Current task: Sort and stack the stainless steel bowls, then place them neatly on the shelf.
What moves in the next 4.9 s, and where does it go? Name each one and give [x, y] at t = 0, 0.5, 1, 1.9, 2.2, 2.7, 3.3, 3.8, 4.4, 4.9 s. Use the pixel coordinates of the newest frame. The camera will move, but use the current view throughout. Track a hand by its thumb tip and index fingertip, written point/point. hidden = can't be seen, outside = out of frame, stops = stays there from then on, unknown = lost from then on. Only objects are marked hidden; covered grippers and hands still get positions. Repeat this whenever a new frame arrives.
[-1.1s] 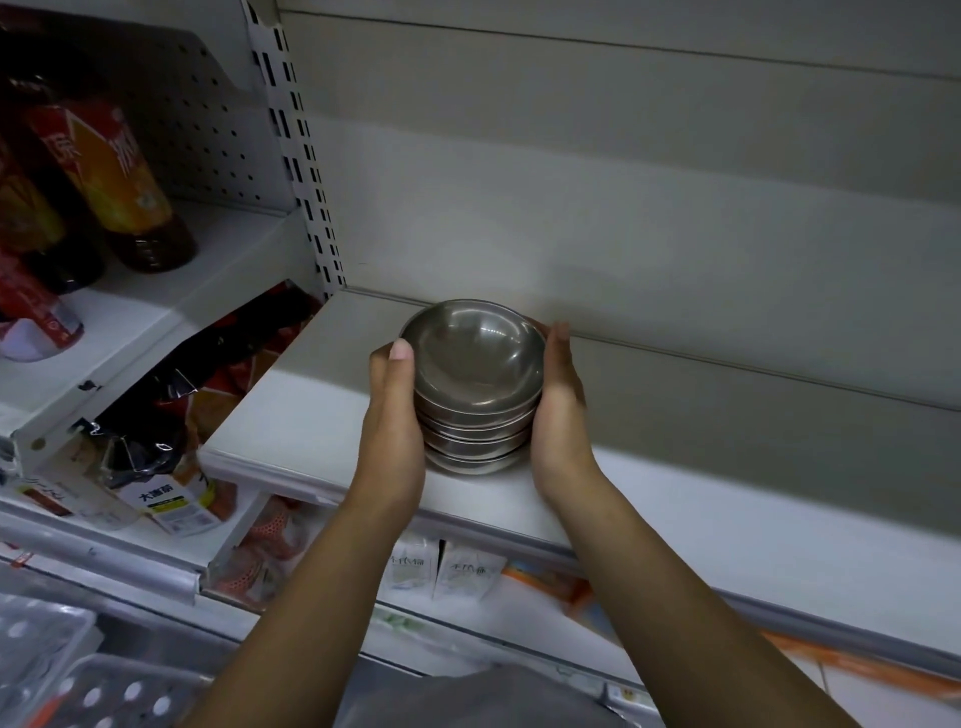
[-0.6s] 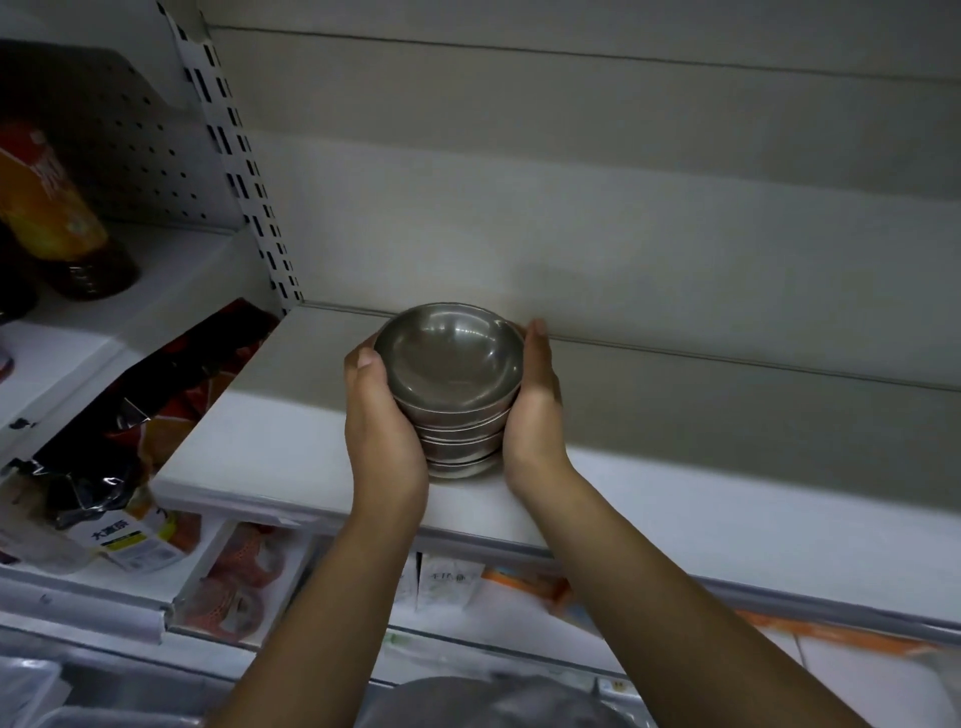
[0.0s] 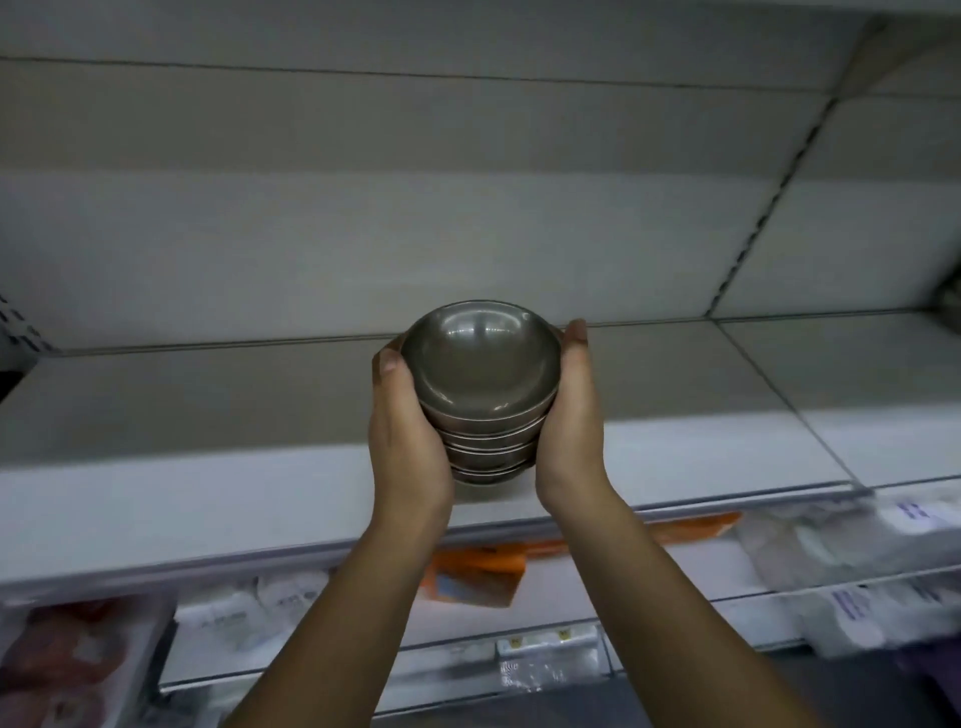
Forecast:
stack of small shallow steel bowls: [482, 389] outside outside outside outside outside outside outside stops
left hand: [391, 354]/[440, 338] [929, 444]/[950, 431] outside outside outside outside outside outside outside outside
right hand: [570, 322]/[501, 330] outside outside outside outside outside outside outside outside outside

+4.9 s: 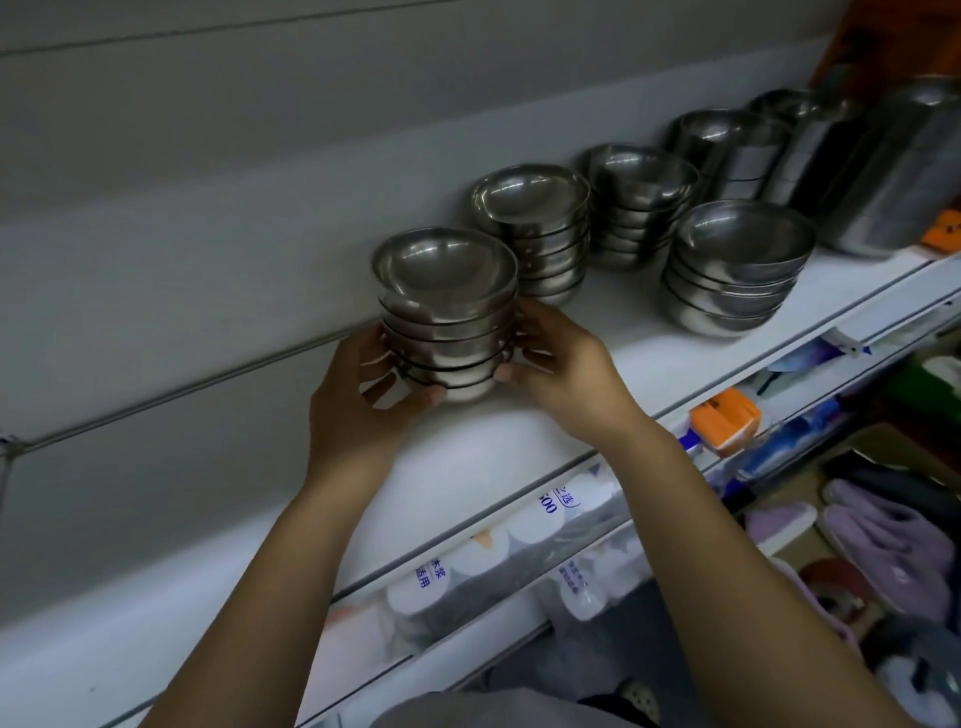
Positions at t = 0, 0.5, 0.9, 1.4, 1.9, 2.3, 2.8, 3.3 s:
stack of wide shallow steel bowls: [446, 311] [586, 308] [604, 268] stops
pair of deep steel bowls: [916, 128] [916, 128] [916, 128] [916, 128] [916, 128] [917, 134] [934, 85] [850, 191]
left hand: [438, 390]/[391, 332] [590, 389]/[546, 337] [626, 368]/[573, 341] [940, 324]/[890, 286] [958, 171]/[891, 118] [930, 164]/[893, 105] [950, 125]/[897, 9] [874, 217]/[859, 145]
right hand: [502, 375]/[512, 304] [639, 367]/[640, 302] [709, 357]/[699, 306] outside outside outside outside [910, 227]/[915, 180]

